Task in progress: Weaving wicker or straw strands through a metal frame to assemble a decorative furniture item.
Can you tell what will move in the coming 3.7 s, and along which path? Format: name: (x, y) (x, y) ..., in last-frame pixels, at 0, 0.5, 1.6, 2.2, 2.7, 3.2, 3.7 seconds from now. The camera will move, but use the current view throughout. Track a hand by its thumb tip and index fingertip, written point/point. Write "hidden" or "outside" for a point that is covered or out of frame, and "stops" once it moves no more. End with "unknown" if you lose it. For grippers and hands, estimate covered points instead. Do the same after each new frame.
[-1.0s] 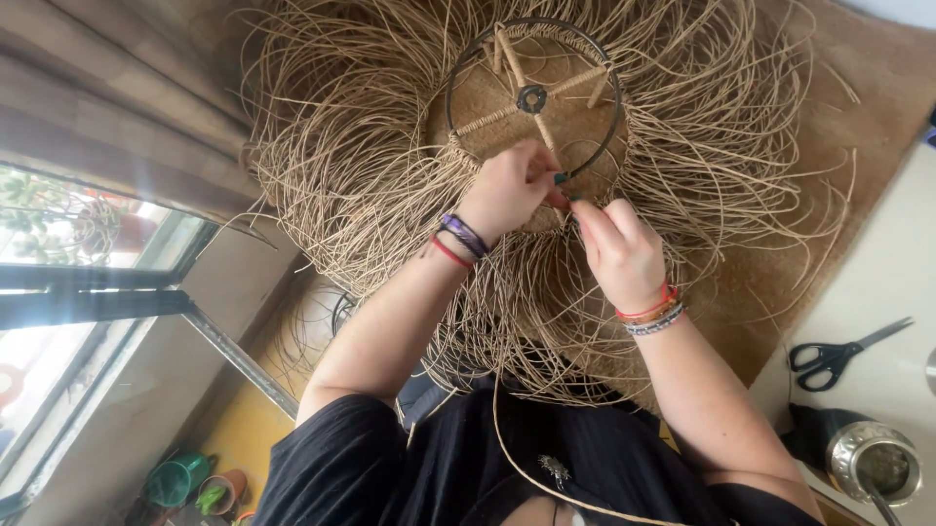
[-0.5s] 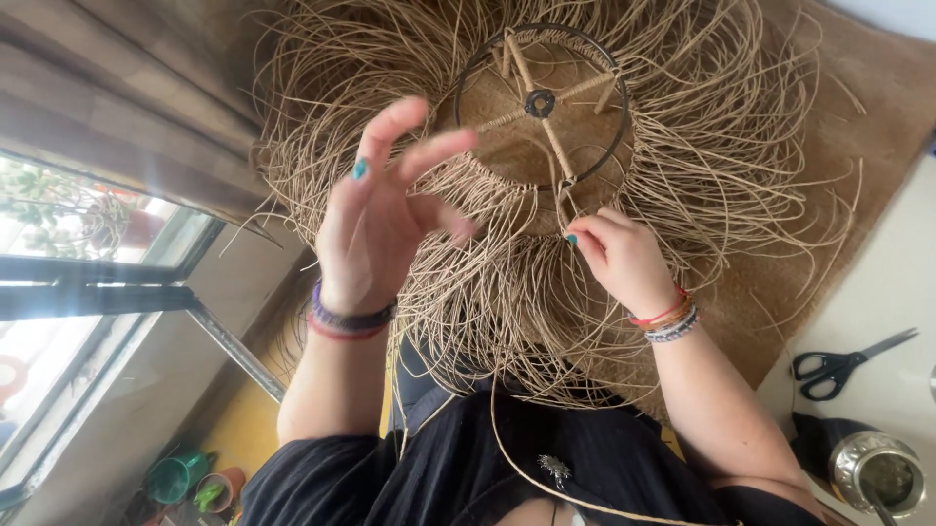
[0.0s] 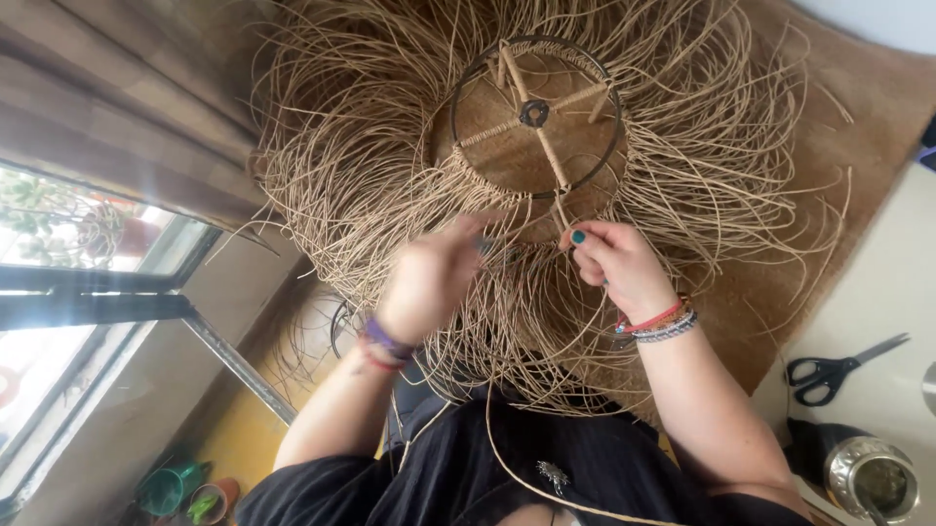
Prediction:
tan straw strand: (562, 216) (565, 217) (541, 207) hidden hidden hidden hidden
left hand: (457, 244)/(471, 206) (553, 261)/(574, 225) (501, 109)/(511, 152) (480, 279)/(488, 283) (501, 337)/(506, 324) (422, 317)/(434, 334) (479, 329)/(475, 340)
right hand: (573, 236)/(559, 238) (544, 232)/(537, 244) (554, 246)/(554, 253) (513, 355)/(485, 312) (588, 377)/(565, 339) (756, 263)/(737, 256) (762, 260)/(737, 238)

